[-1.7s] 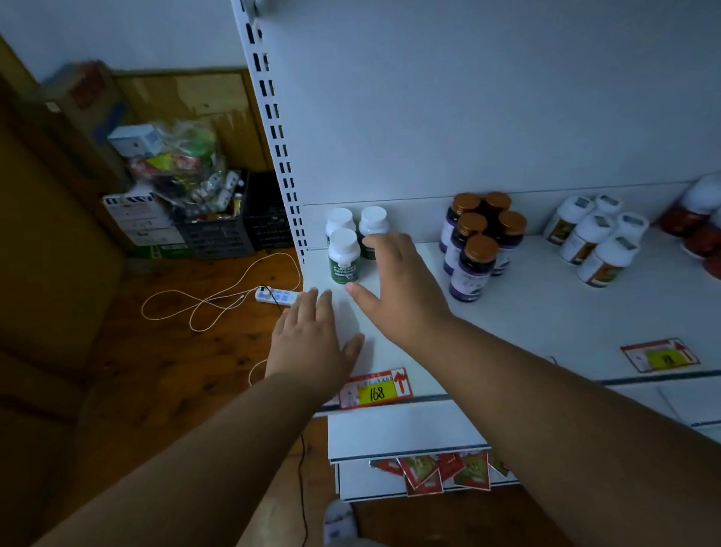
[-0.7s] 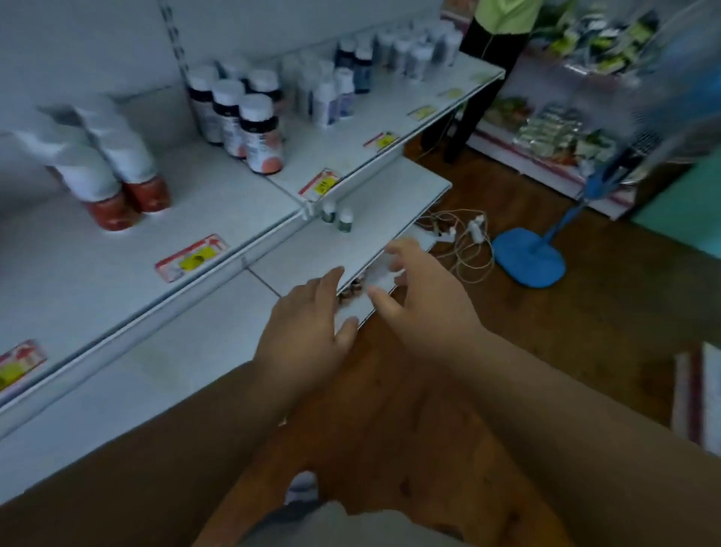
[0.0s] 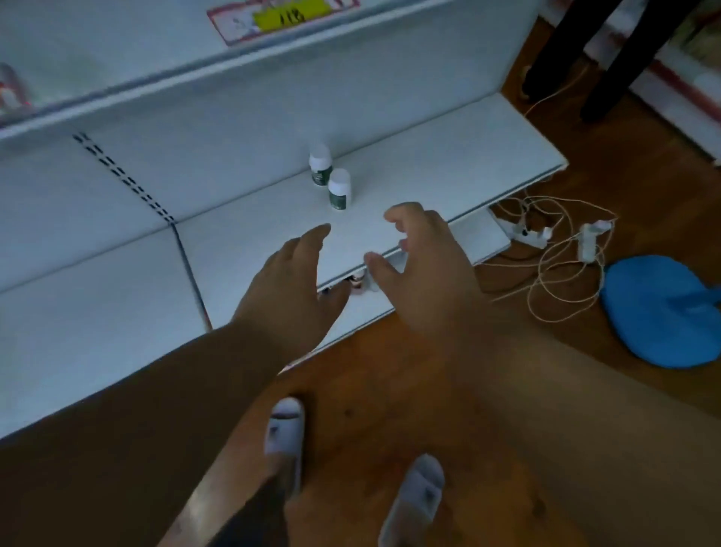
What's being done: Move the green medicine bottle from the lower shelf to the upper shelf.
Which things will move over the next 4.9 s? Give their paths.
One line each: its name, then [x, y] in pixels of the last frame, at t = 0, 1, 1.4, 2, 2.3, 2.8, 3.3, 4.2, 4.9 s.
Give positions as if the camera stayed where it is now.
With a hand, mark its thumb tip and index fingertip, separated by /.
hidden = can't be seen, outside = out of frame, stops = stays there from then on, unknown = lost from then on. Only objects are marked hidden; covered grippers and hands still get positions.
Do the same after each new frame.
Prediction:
green medicine bottle with white cap: [339, 189] [326, 204] [403, 254] outside outside outside outside outside outside
left hand: [345, 281]/[325, 220] [314, 208]/[306, 188] [413, 266]/[386, 239] unknown
right hand: [365, 253]/[382, 212] [335, 211]/[340, 193] [441, 230]/[431, 216] unknown

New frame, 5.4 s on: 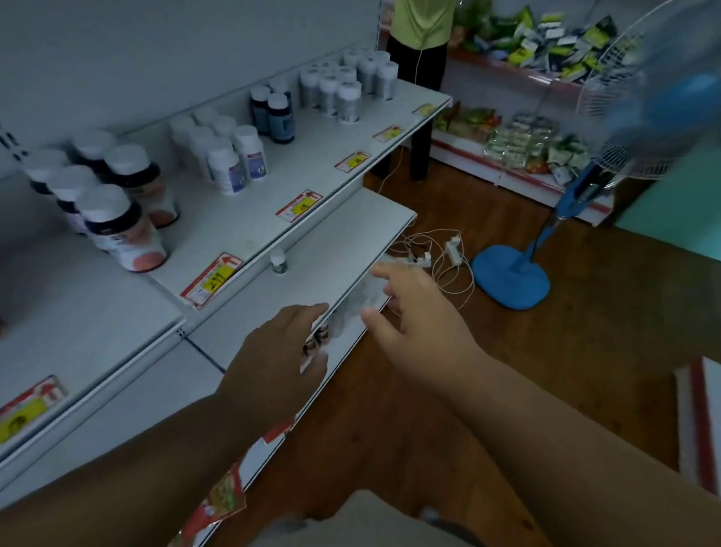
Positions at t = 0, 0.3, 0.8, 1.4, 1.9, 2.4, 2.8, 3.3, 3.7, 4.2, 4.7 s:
green medicine bottle with white cap: [278, 261] [278, 261] [278, 261] [278, 261] [288, 250] [327, 275] [362, 287] [210, 348] outside hidden hidden
left hand: [324, 358]/[324, 312] [390, 255]/[376, 218] [347, 243]/[322, 220] [322, 267]/[297, 259] [318, 260]/[295, 254] [344, 265]/[319, 278] [390, 262]/[352, 292] [303, 332]/[164, 389] unknown
right hand: [360, 306]/[366, 261] [414, 237]/[410, 207] [367, 236]/[357, 217] [319, 259]/[310, 246] [291, 250]/[286, 241] [322, 264]/[318, 267] [358, 266]/[343, 274] [198, 312]/[156, 323] unknown

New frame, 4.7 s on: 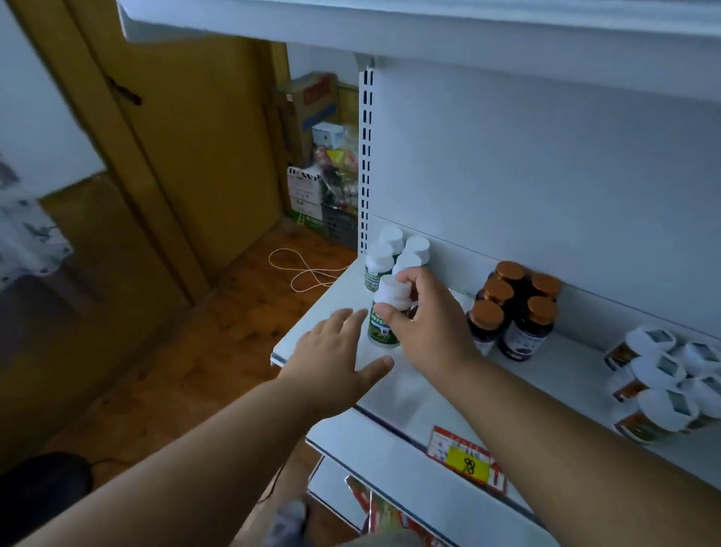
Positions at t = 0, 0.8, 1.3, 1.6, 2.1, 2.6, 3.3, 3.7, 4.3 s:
green medicine bottle with white cap: [407, 267] [407, 267] [407, 267] [403, 273] [403, 274] [404, 269] [395, 265] stops
green medicine bottle with white cap: [389, 311] [356, 270] [356, 270] [356, 270] [356, 270] [356, 270] [356, 270] [356, 273] [350, 269]
green medicine bottle with white cap: [379, 267] [379, 267] [379, 267] [382, 260] [381, 260] [378, 253] [373, 250] stops
left hand: [396, 356]/[371, 306] [335, 294]/[343, 260] [355, 238]/[368, 225] [361, 257]/[373, 248] [363, 256]/[378, 237] [359, 254]/[371, 243] [358, 253]/[370, 242] [339, 280]/[344, 268] [332, 279]/[332, 269]
right hand: [376, 304]/[395, 277] [341, 266]/[367, 247] [413, 246]/[438, 253] [393, 256]/[397, 259] [405, 236]/[424, 246] [384, 274]/[404, 260] [376, 271]/[404, 265] [345, 288]/[365, 278] [349, 282]/[370, 272]

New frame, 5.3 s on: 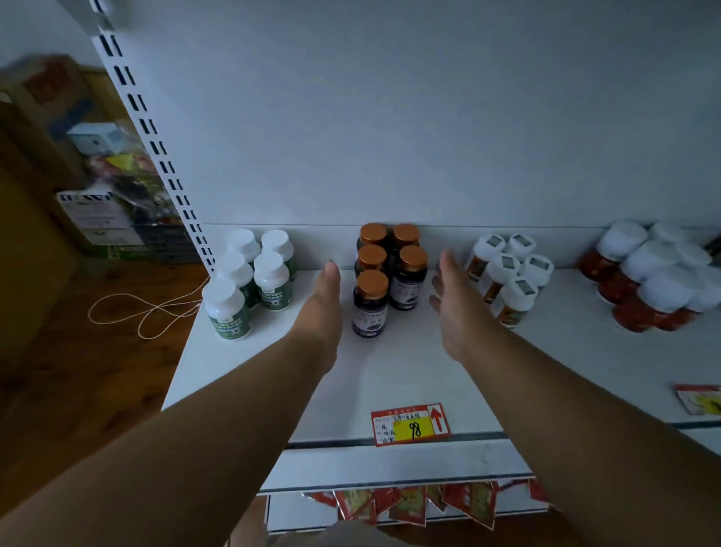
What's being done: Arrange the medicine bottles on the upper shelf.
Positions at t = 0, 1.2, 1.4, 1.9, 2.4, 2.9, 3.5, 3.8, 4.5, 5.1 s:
left hand: [336, 258]/[338, 268] [372, 312]/[365, 297] [370, 308]/[364, 295] [389, 341]/[388, 326] [492, 316]/[469, 293] [498, 253]/[508, 257] [491, 275]/[497, 257] [483, 287]/[476, 270] [496, 315]/[485, 296] [590, 341]/[581, 320]
right hand: [442, 246]/[437, 256] [380, 306]/[393, 288] [376, 306]/[391, 289] [401, 319]/[411, 306] [537, 313]/[535, 316] [542, 246]/[520, 243] [517, 288]/[521, 271] [537, 290]/[547, 272] [506, 312]/[514, 296] [594, 321]/[596, 306]

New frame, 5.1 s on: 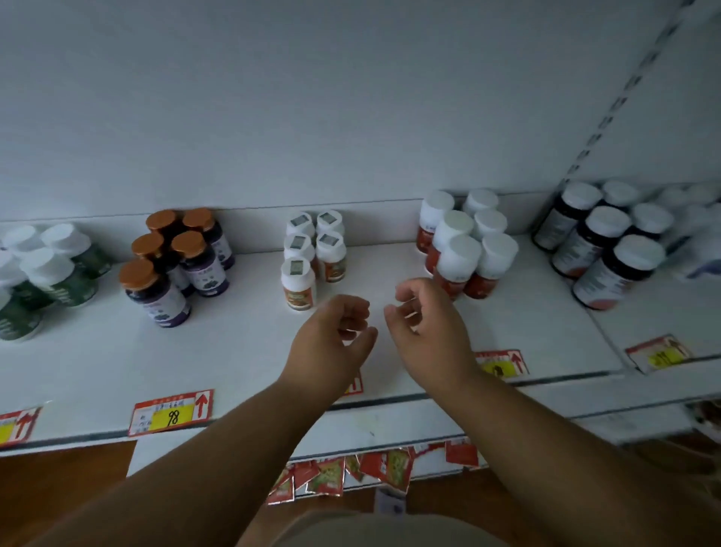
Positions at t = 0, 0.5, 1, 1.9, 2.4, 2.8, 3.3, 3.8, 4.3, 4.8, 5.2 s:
left hand: [375, 335]/[370, 313] [455, 310]/[433, 289] [483, 240]/[491, 259] [508, 314]/[476, 286] [471, 268]/[449, 264] [479, 254]/[478, 257] [445, 278]/[448, 269] [552, 350]/[560, 339] [630, 312]/[627, 297] [625, 256]/[617, 256] [625, 250]/[623, 252]
right hand: [387, 314]/[395, 299] [527, 323]/[539, 324] [554, 240]/[504, 250] [515, 312]/[529, 283] [575, 250]/[522, 261] [548, 234]/[501, 248] [574, 240]/[526, 257] [651, 363]/[608, 350] outside [719, 251]/[692, 265] outside/[669, 243]

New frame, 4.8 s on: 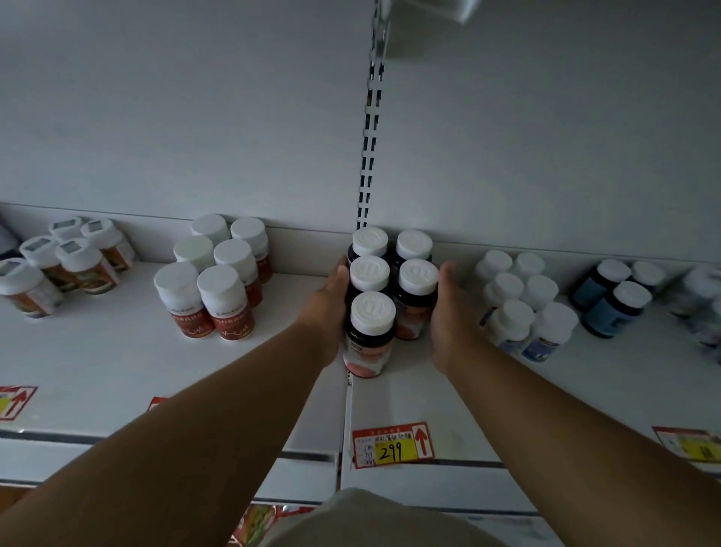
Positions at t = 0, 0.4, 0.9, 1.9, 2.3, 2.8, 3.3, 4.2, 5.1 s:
left hand: [349, 265]/[365, 267] [352, 259]/[369, 262] [356, 354]/[352, 321] [371, 402]/[373, 386] [474, 366]/[473, 349] [495, 277]/[479, 271] [501, 270]/[507, 262] [516, 349]/[493, 327] [661, 397]/[624, 343]
right hand: [442, 265]/[413, 278] [448, 253]/[416, 257] [376, 352]/[392, 326] [403, 377]/[414, 356] [505, 369]/[500, 364] [595, 281]/[544, 286] [570, 272]/[529, 277] [540, 341]/[557, 323] [665, 365]/[670, 344]

